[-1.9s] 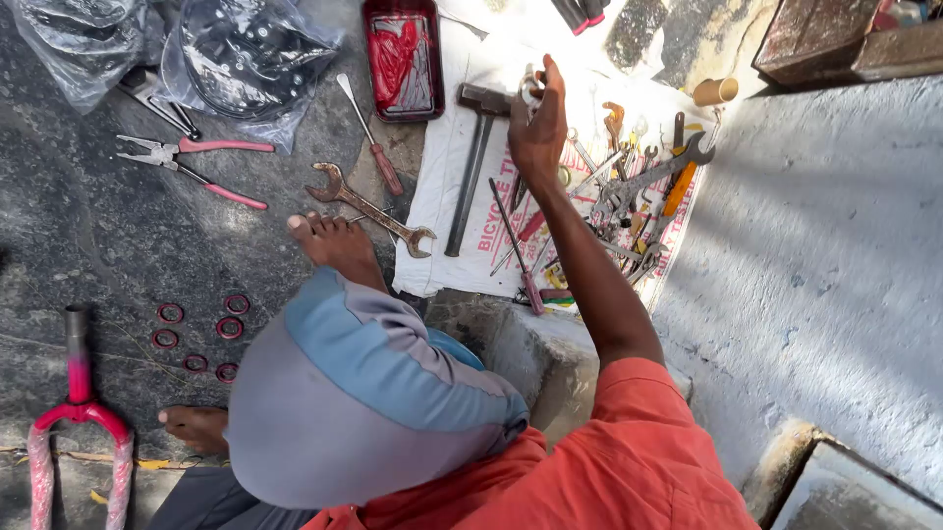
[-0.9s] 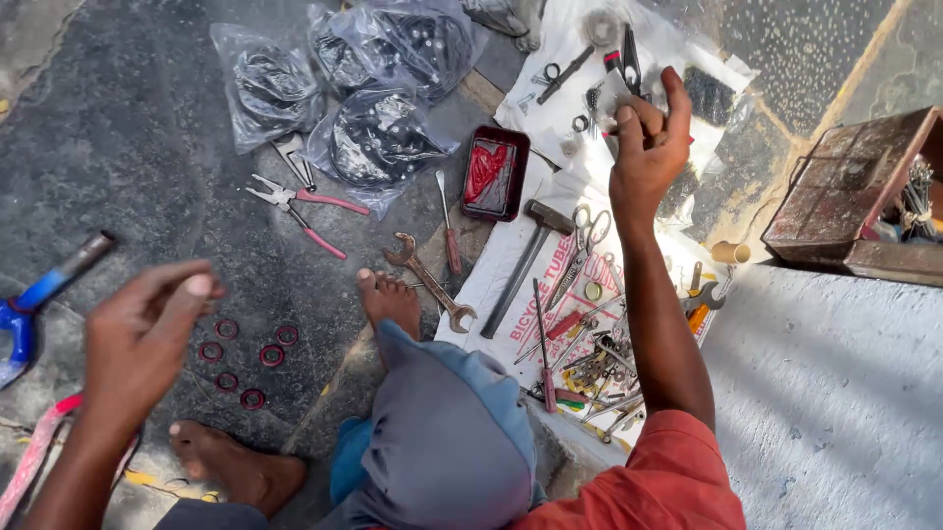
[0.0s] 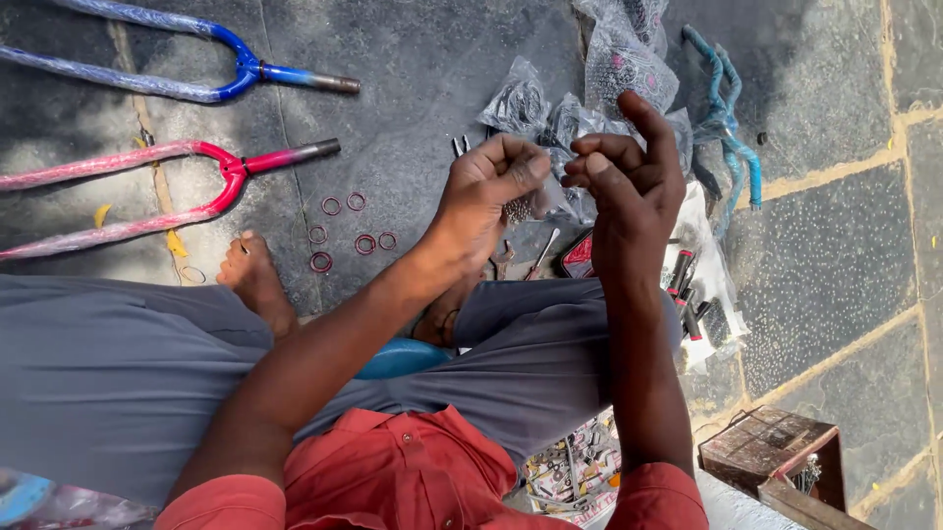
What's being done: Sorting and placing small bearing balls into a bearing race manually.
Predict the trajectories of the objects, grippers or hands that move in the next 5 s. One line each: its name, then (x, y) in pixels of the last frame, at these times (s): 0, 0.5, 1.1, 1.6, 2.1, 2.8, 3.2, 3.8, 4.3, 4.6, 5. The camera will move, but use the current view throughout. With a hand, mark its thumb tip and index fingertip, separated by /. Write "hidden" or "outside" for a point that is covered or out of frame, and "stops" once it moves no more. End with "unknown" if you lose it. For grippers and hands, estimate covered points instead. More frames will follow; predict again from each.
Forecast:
small clear plastic packet: (528, 197) (535, 178) (510, 184) (521, 174) (506, 167) (460, 159) (458, 152) (489, 172) (495, 167) (498, 164) (490, 163)
bunch of small steel bearing balls: (517, 209) (534, 193) (520, 184) (509, 177) (492, 167) (459, 160) (458, 146) (495, 169) (494, 164) stops
left hand: (542, 160)/(548, 161) (540, 163)/(546, 167) (521, 162)/(525, 179) (536, 169)/(538, 163) (523, 168)/(524, 163) (452, 121)/(452, 124) (449, 139)/(460, 86) (479, 156)/(506, 104) (450, 115)/(507, 111) (465, 115)/(514, 113) (444, 105)/(509, 117)
right hand: (587, 162)/(627, 96) (556, 171)/(611, 102) (528, 186)/(531, 164) (548, 157)/(582, 121) (552, 169)/(613, 92) (526, 197)/(520, 159) (538, 186)/(553, 134) (505, 178)/(526, 137) (518, 172)/(540, 145) (512, 171)/(541, 139) (511, 179)/(539, 140)

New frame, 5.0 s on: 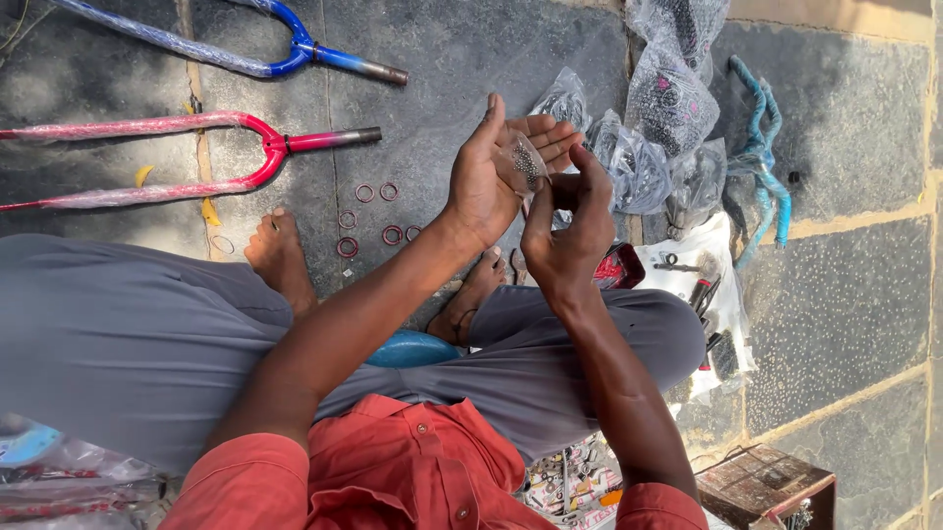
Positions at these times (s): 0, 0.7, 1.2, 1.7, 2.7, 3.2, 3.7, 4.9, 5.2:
small clear plastic packet: (525, 163) (530, 155) (533, 154) (538, 152) (537, 145) (537, 146) (540, 146) (547, 147) (551, 145)
left hand: (490, 99)/(550, 123) (509, 105)/(546, 121) (520, 108)/(553, 117) (517, 108)/(550, 117) (515, 103)/(552, 106) (513, 103)/(551, 109) (517, 108)/(556, 113) (522, 108)/(561, 115) (530, 112)/(569, 117)
right hand: (541, 182)/(579, 146) (545, 182)/(571, 154) (539, 174)/(581, 135) (553, 163)/(595, 125) (558, 166)/(588, 134) stops

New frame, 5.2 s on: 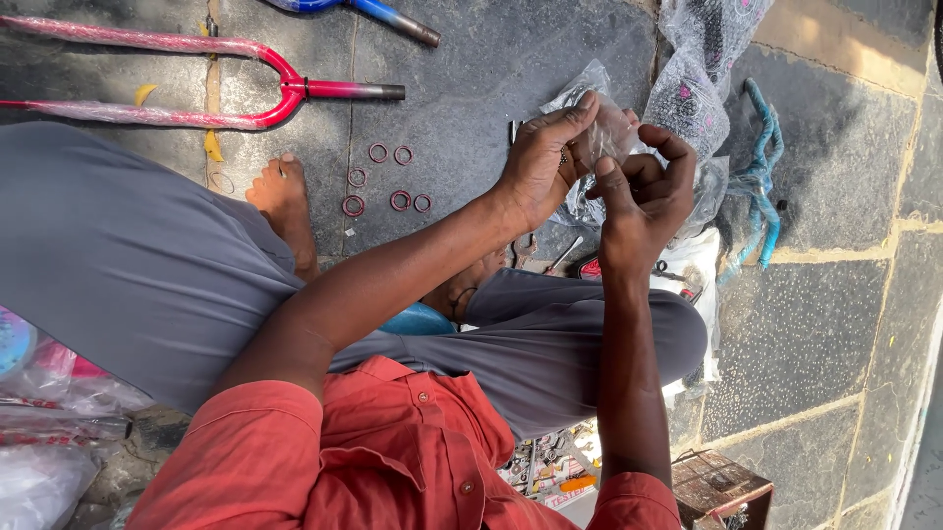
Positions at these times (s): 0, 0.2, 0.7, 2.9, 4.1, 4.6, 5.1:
small clear plastic packet: (606, 137) (608, 135) (615, 137) (473, 243) stops
bunch of small steel bearing balls: (563, 156) (563, 154) hidden hidden (537, 224) stops
red-greased bearing race ring: (423, 203) (423, 203) (423, 203) hidden (643, 195) (622, 200) (598, 198)
right hand: (607, 156)/(644, 135) (609, 159)/(647, 133) (612, 161)/(654, 125) (442, 241)/(445, 203) (643, 220)/(639, 147) (579, 235)/(634, 171) (571, 281)/(621, 194)

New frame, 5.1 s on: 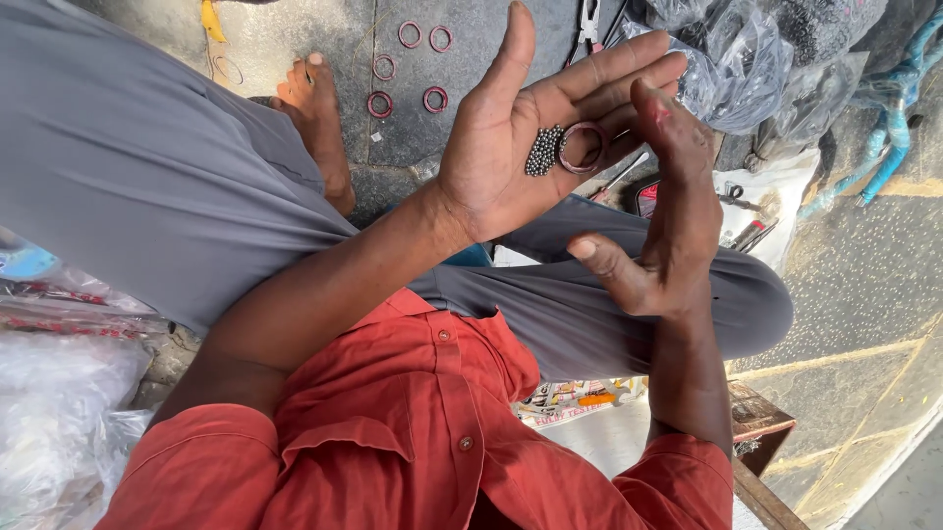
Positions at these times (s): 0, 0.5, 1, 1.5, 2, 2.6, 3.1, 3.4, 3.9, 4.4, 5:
left hand: (499, 19)/(640, 61) (496, 24)/(631, 63) (500, 28)/(635, 63) (505, 30)/(645, 62) (504, 26)/(637, 63) (508, 34)/(646, 62) (530, 36)/(646, 66) (519, 30)/(639, 65) (507, 30)/(638, 69) (508, 25)/(638, 64) (530, 40)/(652, 71)
right hand: (568, 233)/(661, 114) (604, 219)/(640, 132) (566, 218)/(576, 161) (572, 215)/(585, 148) (563, 225)/(573, 170) (567, 198)/(613, 128) (585, 175)/(637, 103) (577, 194)/(615, 123) (562, 200)/(582, 140) (570, 175)/(634, 98) (576, 173)/(607, 110)

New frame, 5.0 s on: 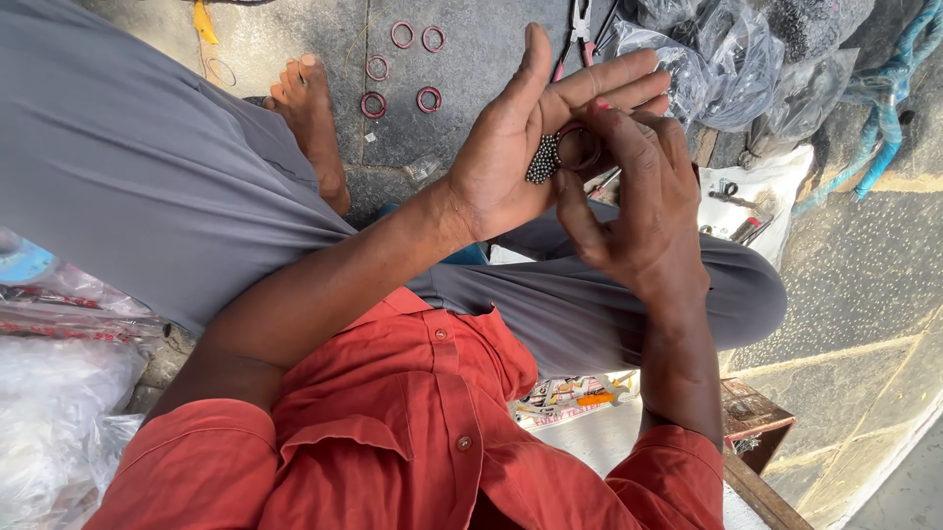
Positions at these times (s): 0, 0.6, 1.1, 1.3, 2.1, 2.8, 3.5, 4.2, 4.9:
left hand: (523, 39)/(645, 69) (504, 32)/(641, 67) (507, 27)/(644, 60) (511, 25)/(647, 59) (507, 24)/(650, 65) (506, 24)/(650, 67) (500, 23)/(644, 61) (500, 18)/(646, 58) (515, 27)/(653, 73)
right hand: (571, 172)/(600, 108) (559, 207)/(573, 146) (578, 171)/(645, 98) (595, 180)/(635, 102) (569, 219)/(577, 156) (563, 210)/(572, 148) (562, 211)/(568, 152) (570, 174)/(629, 98) (572, 199)/(595, 134)

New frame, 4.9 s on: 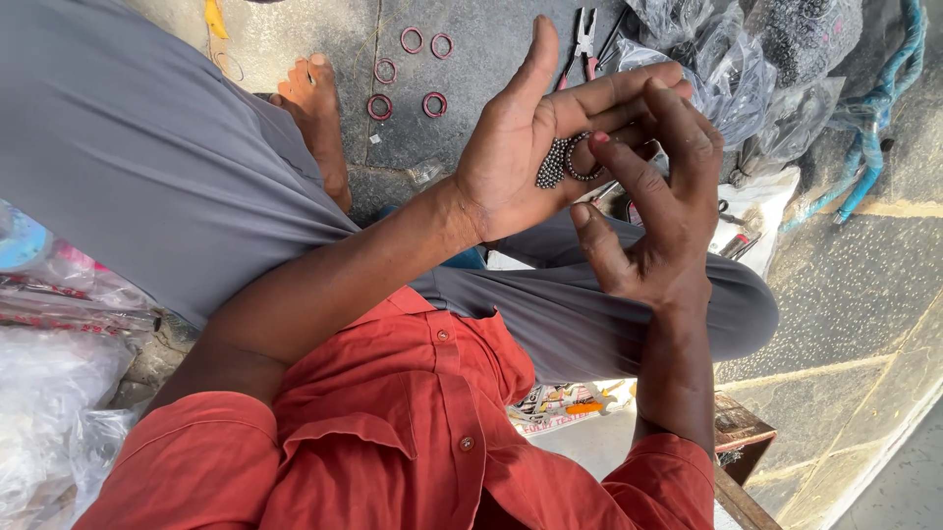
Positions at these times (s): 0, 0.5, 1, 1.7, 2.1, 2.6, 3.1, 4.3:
right hand: (577, 199)/(602, 135) (567, 196)/(584, 136) (556, 199)/(591, 131) (581, 181)/(614, 102) (583, 207)/(589, 153) (574, 208)/(582, 152) (573, 202)/(585, 144) (577, 217)/(602, 150)

